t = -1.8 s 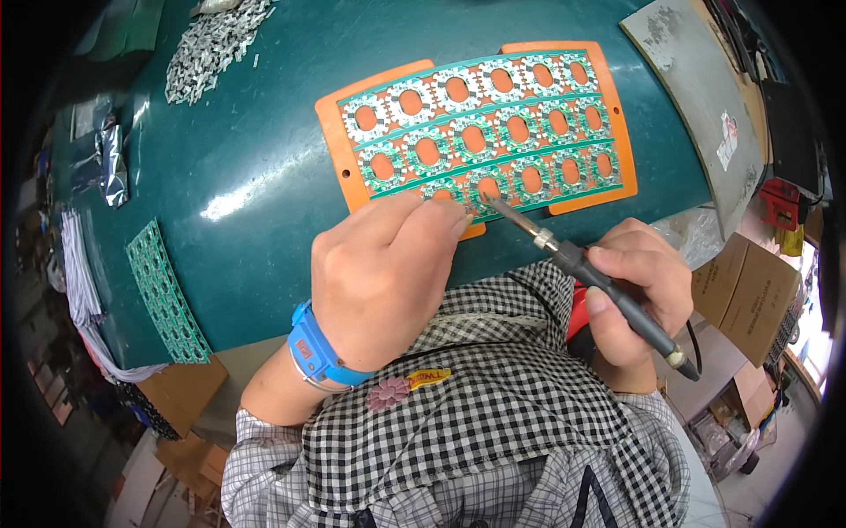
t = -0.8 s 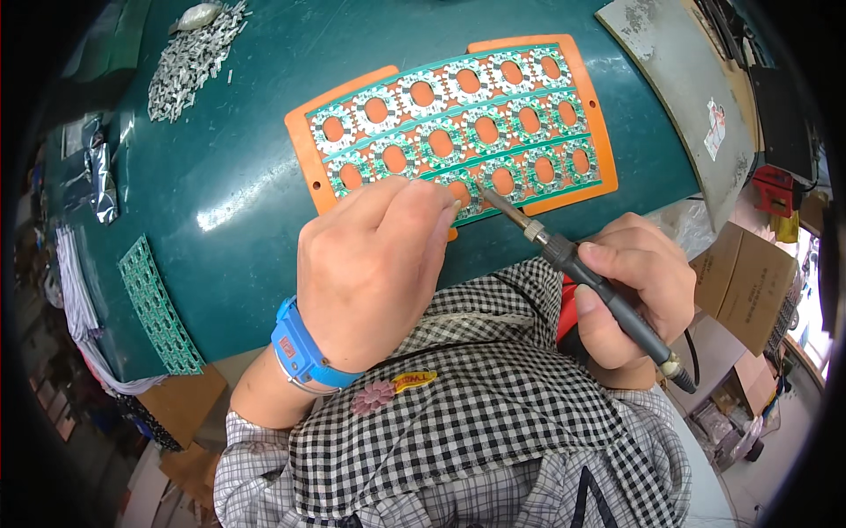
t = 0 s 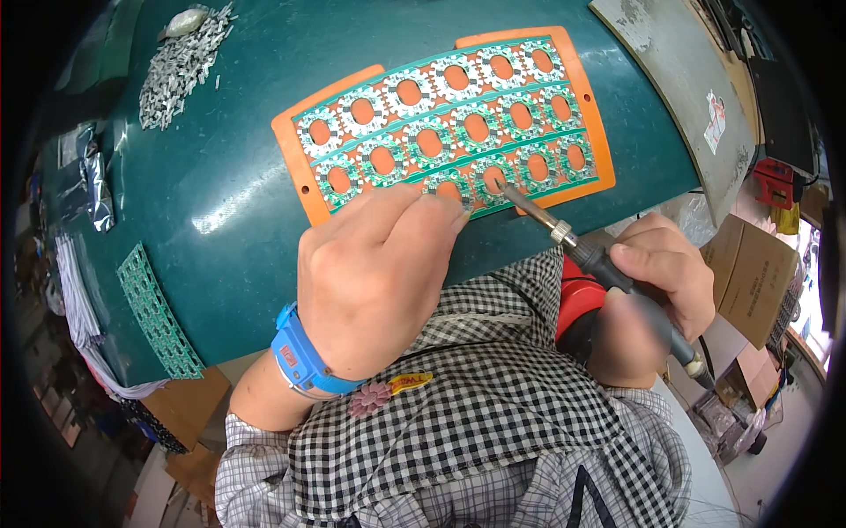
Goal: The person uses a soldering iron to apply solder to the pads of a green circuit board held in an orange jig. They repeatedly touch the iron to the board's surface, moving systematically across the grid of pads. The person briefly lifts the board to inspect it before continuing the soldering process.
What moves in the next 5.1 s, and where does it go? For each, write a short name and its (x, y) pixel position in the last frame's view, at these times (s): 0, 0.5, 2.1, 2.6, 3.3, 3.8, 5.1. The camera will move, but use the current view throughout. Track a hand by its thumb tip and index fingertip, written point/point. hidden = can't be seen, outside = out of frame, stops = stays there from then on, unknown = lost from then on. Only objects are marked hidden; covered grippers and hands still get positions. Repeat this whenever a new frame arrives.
soldering iron: (608, 272) (589, 282) (641, 264) (614, 265) (632, 263) (654, 265) (661, 249)
thin solder wire: (476, 210) (485, 198) (511, 191) (495, 203) (521, 190) (527, 199) (562, 170)
left hand: (443, 220)/(451, 214) (462, 212)/(471, 200) (483, 199)/(488, 199) (460, 212)/(467, 208) (494, 195)/(502, 191) (495, 203)/(495, 199) (537, 180)/(540, 178)
right hand: (599, 292)/(614, 252) (581, 296)/(591, 260) (639, 285)/(656, 243) (603, 278)/(613, 235) (621, 275)/(633, 233) (645, 280)/(657, 238) (659, 263)/(666, 223)

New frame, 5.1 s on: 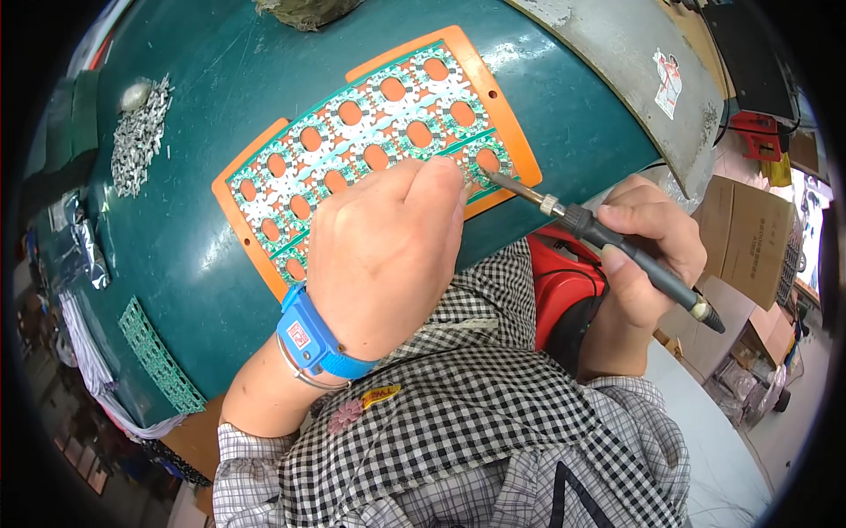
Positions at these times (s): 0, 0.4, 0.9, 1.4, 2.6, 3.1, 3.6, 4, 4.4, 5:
soldering iron: (605, 240) (600, 248) (619, 226) (616, 222) (631, 63) outside outside outside (361, 226) (384, 248)
green circuit board panel: (370, 158) (370, 158) (370, 158) (370, 158) (370, 156) (244, 147) (131, 348) (139, 383) (150, 397) (155, 409)
thin solder wire: (473, 178) (483, 187) (491, 155) (491, 152) (389, 292) (332, 335) (254, 363) (235, 417) (224, 420) (226, 413)
left hand: (450, 194)/(448, 192) (455, 197)/(457, 195) (463, 166)/(465, 157) (466, 163)/(468, 157) (377, 254)/(347, 101) (279, 291)/(127, 178) (115, 426)/(97, 299) (135, 454)/(105, 330) (140, 445)/(112, 356) (147, 449)/(122, 368)
right hand: (605, 257)/(607, 210) (596, 260)/(599, 218) (618, 242)/(618, 196) (615, 238)/(613, 191) (594, 64)/(604, 5) outside (510, 10)/outside (501, 9)/outside (376, 255)/(364, 270) (392, 274)/(385, 301)

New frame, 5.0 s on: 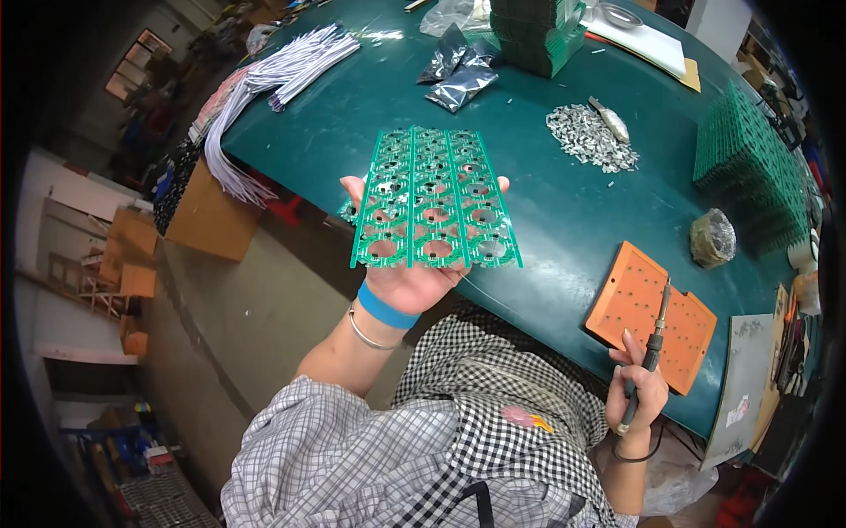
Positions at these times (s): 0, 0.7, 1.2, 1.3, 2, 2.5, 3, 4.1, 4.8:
soldering iron: (650, 356) (651, 350) (728, 328) (734, 321) (788, 242) (789, 185) (806, 188) (693, 407) (711, 404)
green circuit board panel: (434, 201) (339, 149) (413, 178) (413, 181) (398, 179) stops
green circuit board panel: hidden hidden hidden hidden (750, 125) (758, 139) (765, 129) (649, 323) (654, 323)
thin solder wire: (492, 298) (363, 291) (408, 280) (410, 285) hidden hidden (555, 311) (552, 331) (559, 338)
left hand: (342, 174)/(473, 159) (359, 192)/(313, 135) (424, 206)/(379, 161) (424, 209)/(379, 163) (289, 211)/(326, 274) (663, 191)/(641, 225) (607, 237)/(597, 251) (589, 280)/(602, 270) (589, 293)/(609, 280)
right hand: (625, 369)/(626, 374) (626, 363)/(628, 369) (704, 330)/(707, 331) (713, 320)/(717, 317) (780, 218)/(790, 209) (777, 182)/(784, 184) (791, 163)/(800, 167) (676, 389)/(684, 397) (692, 388)/(704, 390)

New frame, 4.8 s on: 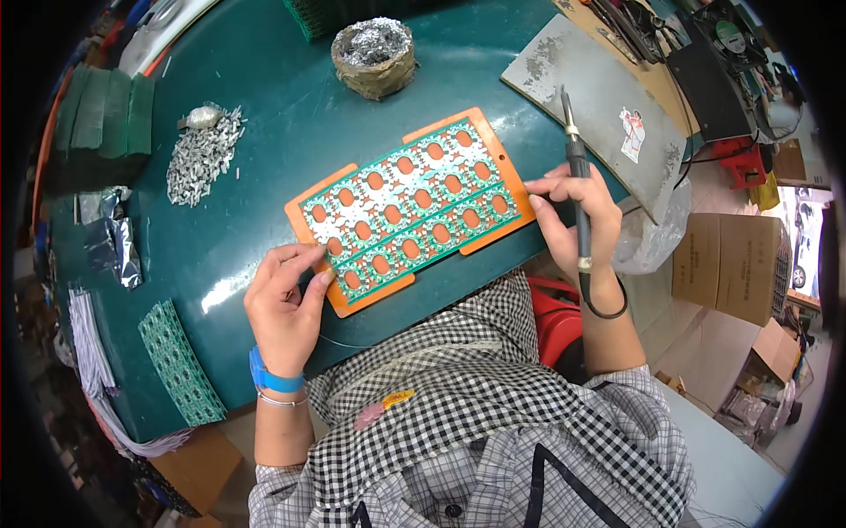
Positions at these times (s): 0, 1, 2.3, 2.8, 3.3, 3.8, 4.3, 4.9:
soldering iron: (580, 185) (555, 142) (517, 154) (526, 174) (537, 178) (592, 163) (684, 199) (599, 150)
gray metal plate with sticker: (601, 112) (601, 112) (601, 112) (601, 112) (601, 112) (601, 112) (599, 109) (414, 209)
thin solder wire: (344, 343) (340, 332) (339, 334) (346, 343) (346, 351) (353, 346) (339, 331) (325, 337)
left hand: (324, 275)/(320, 247) (316, 248)/(316, 221) (324, 262)/(316, 224) (340, 292)/(324, 253) (350, 298)/(333, 266) (341, 291)/(331, 266) (301, 240)/(304, 214) (272, 255)/(275, 223)
right hand: (538, 195)/(550, 187) (513, 175)/(512, 150) (494, 196)/(489, 149) (498, 223)/(499, 185) (504, 219)/(506, 179) (548, 193)/(565, 150) (668, 166)/(688, 165) (568, 163)/(588, 137)

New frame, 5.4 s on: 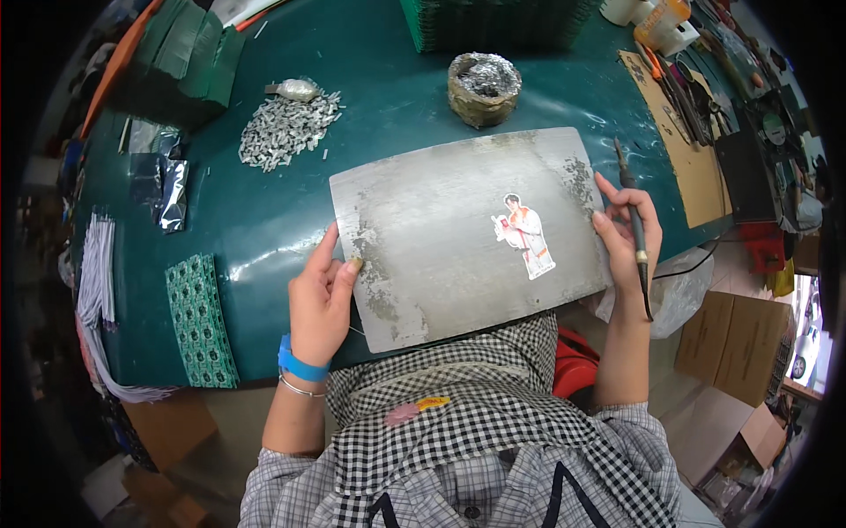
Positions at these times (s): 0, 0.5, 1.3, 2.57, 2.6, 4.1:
soldering iron: (634, 222) (633, 220) (719, 315) (478, 267) (477, 267) (497, 251)
gray metal plate with sticker: (472, 238) (475, 234) (682, 197) (615, 165) stops
thin solder wire: (357, 331) (362, 330) (371, 326) (397, 227) (397, 228) (407, 212)
left hand: (351, 262)/(338, 225) (359, 262)/(343, 226) (318, 240)/(327, 235) (379, 231)/(381, 225) (379, 231)/(381, 225) (390, 221)/(390, 216)
right hand: (593, 213)/(611, 198) (596, 218)/(613, 200) (715, 280)/(725, 289) (474, 279)/(469, 246) (473, 279)/(468, 247) (490, 264)/(485, 230)

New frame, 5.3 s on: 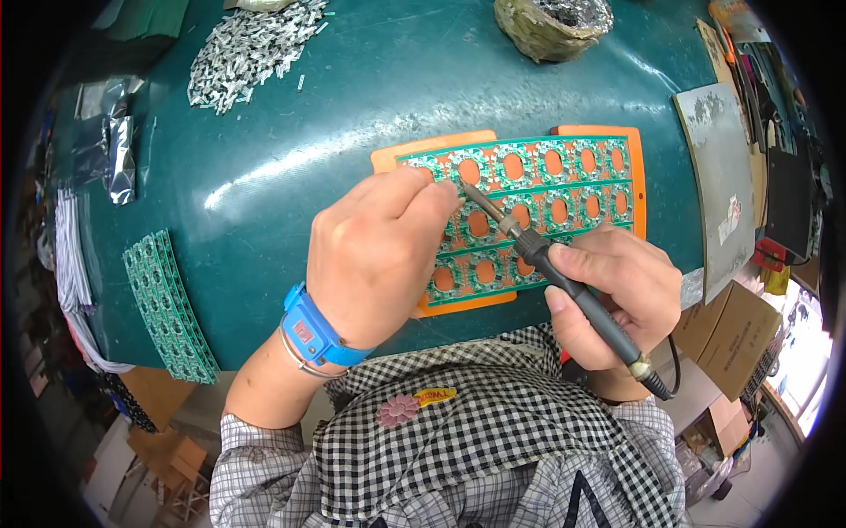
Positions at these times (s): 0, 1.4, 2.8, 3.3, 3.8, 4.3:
soldering iron: (563, 280) (597, 257) (634, 249) (626, 251) (644, 256) (660, 258)
thin solder wire: (460, 197) (471, 172) (518, 168) (516, 163) (538, 175) (548, 191)
left hand: (436, 201)/(441, 189) (447, 181)/(447, 175) (490, 173)/(487, 170) (491, 169)/(492, 165) (514, 178)/(519, 173) (516, 191)/(523, 183)
right hand: (557, 288)/(562, 249) (581, 264)/(589, 224) (628, 259)/(636, 221) (616, 258)/(620, 221) (636, 264)/(641, 229) (652, 265)/(660, 229)

